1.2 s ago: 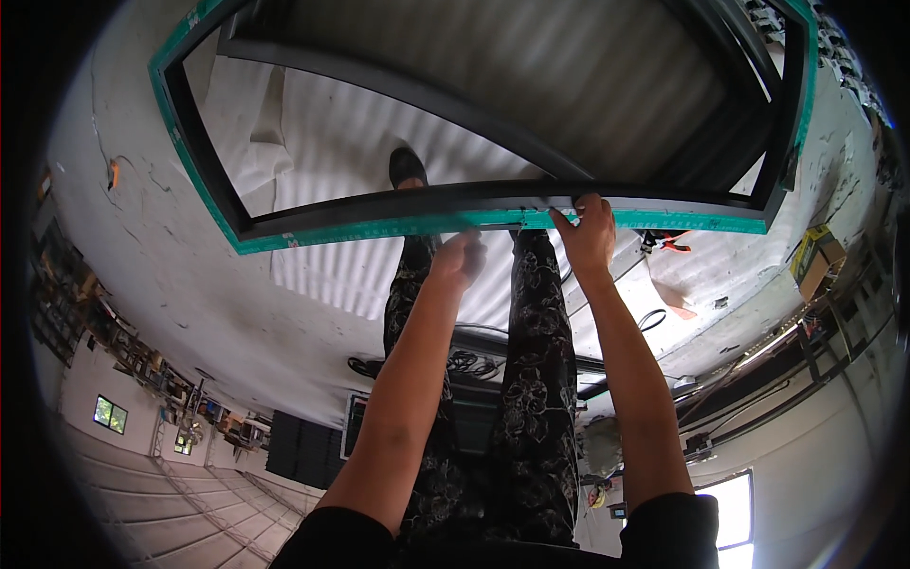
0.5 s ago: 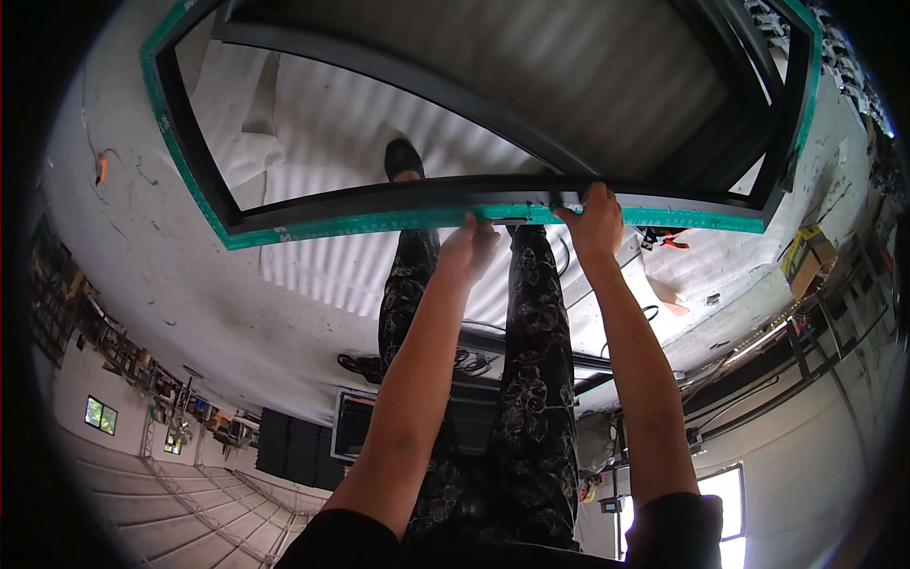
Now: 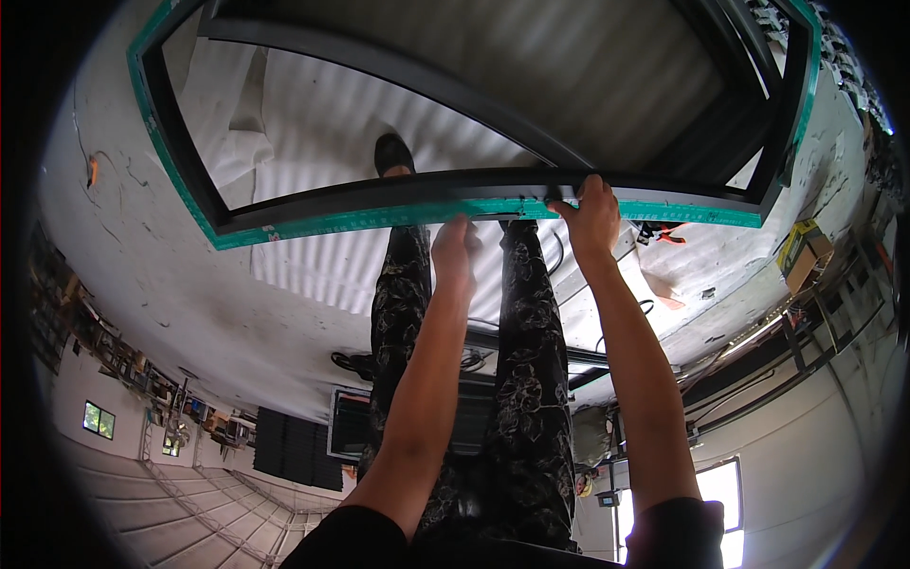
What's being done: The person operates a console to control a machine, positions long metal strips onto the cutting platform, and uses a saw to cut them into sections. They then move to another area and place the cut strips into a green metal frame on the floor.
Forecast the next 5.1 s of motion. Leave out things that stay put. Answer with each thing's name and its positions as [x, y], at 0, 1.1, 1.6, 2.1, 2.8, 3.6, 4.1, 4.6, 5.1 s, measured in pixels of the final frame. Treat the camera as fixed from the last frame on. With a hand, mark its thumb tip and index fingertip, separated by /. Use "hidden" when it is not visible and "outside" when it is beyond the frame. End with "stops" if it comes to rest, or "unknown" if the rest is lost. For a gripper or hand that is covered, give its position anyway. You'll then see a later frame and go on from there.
strip of green protective tape: [515, 208] [509, 208] [505, 208] [515, 211] [536, 219] [547, 228] [426, 275] [505, 241] [576, 290]
left hand: [460, 216]/[465, 229] [445, 216]/[453, 223] [444, 217]/[462, 209] [469, 213]/[479, 214] [486, 219]/[505, 224] [507, 210]/[520, 220] [423, 299]/[437, 303] [430, 216]/[446, 209] [429, 209]/[437, 204]
right hand: [555, 206]/[584, 196] [551, 205]/[578, 192] [548, 204]/[577, 190] [550, 204]/[577, 189] [558, 204]/[577, 192] [555, 164]/[565, 175] [456, 214]/[481, 208] [443, 219]/[449, 222] [431, 280]/[442, 280]

